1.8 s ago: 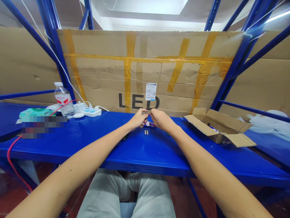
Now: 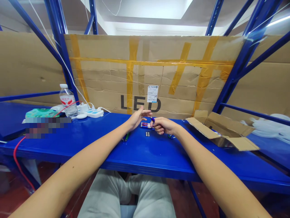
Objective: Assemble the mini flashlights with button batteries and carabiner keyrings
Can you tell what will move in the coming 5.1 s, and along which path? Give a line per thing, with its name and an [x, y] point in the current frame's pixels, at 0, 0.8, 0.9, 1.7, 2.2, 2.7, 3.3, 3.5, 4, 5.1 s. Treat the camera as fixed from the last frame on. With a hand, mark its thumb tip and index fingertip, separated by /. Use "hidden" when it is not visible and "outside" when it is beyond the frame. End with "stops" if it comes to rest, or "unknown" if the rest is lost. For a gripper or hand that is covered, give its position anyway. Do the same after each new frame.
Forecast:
left hand: [145, 106]/[152, 112] [135, 102]/[148, 109] stops

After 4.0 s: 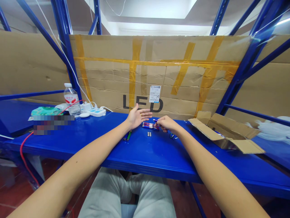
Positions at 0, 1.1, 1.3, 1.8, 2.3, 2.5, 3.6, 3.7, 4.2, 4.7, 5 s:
blue mini flashlight: [156, 121] [157, 120] [157, 120] [159, 118] [160, 118] [154, 120] [152, 117] [152, 118] [151, 120] [150, 122] [150, 123]
left hand: [137, 103]/[151, 109] [137, 103]/[150, 110] [138, 103]/[151, 111] [138, 103]/[150, 110] [142, 105]/[151, 112] [154, 120]/[155, 118] [148, 117]/[149, 116] [147, 117]/[148, 117] [147, 118]/[147, 119] [146, 122]/[145, 123] [146, 122]/[147, 122]
right hand: [157, 125]/[156, 127] [158, 123]/[159, 127] [158, 123]/[160, 126] [160, 121]/[161, 125] [160, 122]/[160, 125] [156, 125]/[156, 125] [157, 120]/[156, 119] [158, 120]/[155, 119] [158, 121]/[156, 121] [157, 124]/[156, 125] [156, 123]/[154, 125]

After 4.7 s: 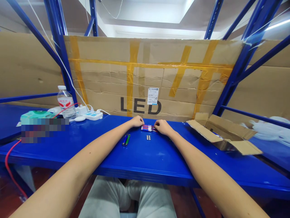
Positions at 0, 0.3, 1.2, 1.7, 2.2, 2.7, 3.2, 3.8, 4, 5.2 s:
green mini flashlight body: [128, 139] [128, 139] [128, 139] [128, 139] [147, 132] [164, 126] [160, 127] [156, 130] stops
silver button battery: [148, 136] [148, 136] [148, 136] [148, 136] [148, 136] [148, 136] [148, 136] [142, 133] [142, 133] hidden
silver button battery: [148, 137] [148, 137] [148, 137] [148, 137] [148, 137] [148, 137] [148, 138] [141, 134] [141, 134] hidden
silver button battery: [148, 139] [148, 139] [148, 139] [148, 139] [148, 139] [148, 139] [148, 139] [143, 135] [143, 134] hidden
left hand: [144, 125]/[144, 125] [145, 124]/[146, 125] [141, 121]/[141, 122] [129, 133]/[130, 135] [132, 135]/[133, 136] [147, 136]/[147, 136] [149, 138]/[148, 139] [140, 132]/[144, 132] [139, 133]/[143, 134] [151, 129]/[154, 130]
right hand: [156, 126]/[154, 128] [155, 126]/[153, 127] [154, 122]/[151, 123] [133, 140]/[127, 138] [135, 145]/[135, 147] [163, 127]/[162, 122] [160, 130]/[159, 128] [157, 133]/[155, 130] [157, 133]/[154, 131] [154, 133]/[152, 132]

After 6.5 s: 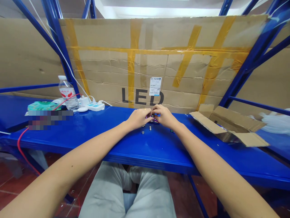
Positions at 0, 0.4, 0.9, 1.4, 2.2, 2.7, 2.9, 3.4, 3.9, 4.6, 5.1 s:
right hand: [155, 115]/[150, 117] [154, 109]/[149, 113] [157, 112]/[152, 114] [156, 114]/[153, 114] stops

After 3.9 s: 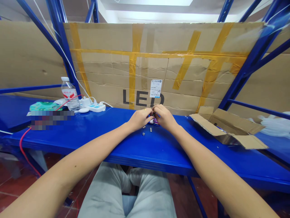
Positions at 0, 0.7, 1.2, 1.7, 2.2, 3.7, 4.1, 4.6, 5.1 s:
left hand: [153, 116]/[151, 116] [153, 116]/[152, 115] [153, 115]/[153, 116] [153, 116]/[153, 117] [152, 115]/[153, 116] [143, 127]/[145, 129] [142, 128]/[141, 128] [151, 114]/[154, 114] [145, 124]/[148, 125]
right hand: [157, 114]/[154, 116] [157, 113]/[154, 115] [157, 115]/[155, 115] [157, 115]/[155, 115] [157, 116]/[155, 115] [156, 117]/[156, 115] [156, 118]/[156, 116] [152, 119]/[155, 116] [155, 119]/[154, 116]

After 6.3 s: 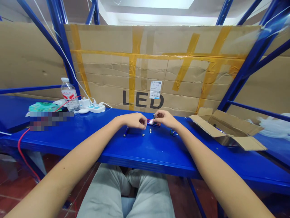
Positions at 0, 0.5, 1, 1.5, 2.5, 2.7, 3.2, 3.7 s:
silver flashlight head cap: [143, 135] [147, 115] [149, 114] [149, 115] stops
left hand: [144, 128]/[146, 128] [147, 119]/[148, 120] [150, 114]/[149, 116] stops
right hand: [152, 121]/[156, 117] [153, 120]/[152, 118] [151, 118]/[150, 116] [149, 118]/[152, 116] [152, 116]/[152, 118] [153, 115]/[154, 120] [153, 116]/[155, 116] [151, 115]/[153, 116]

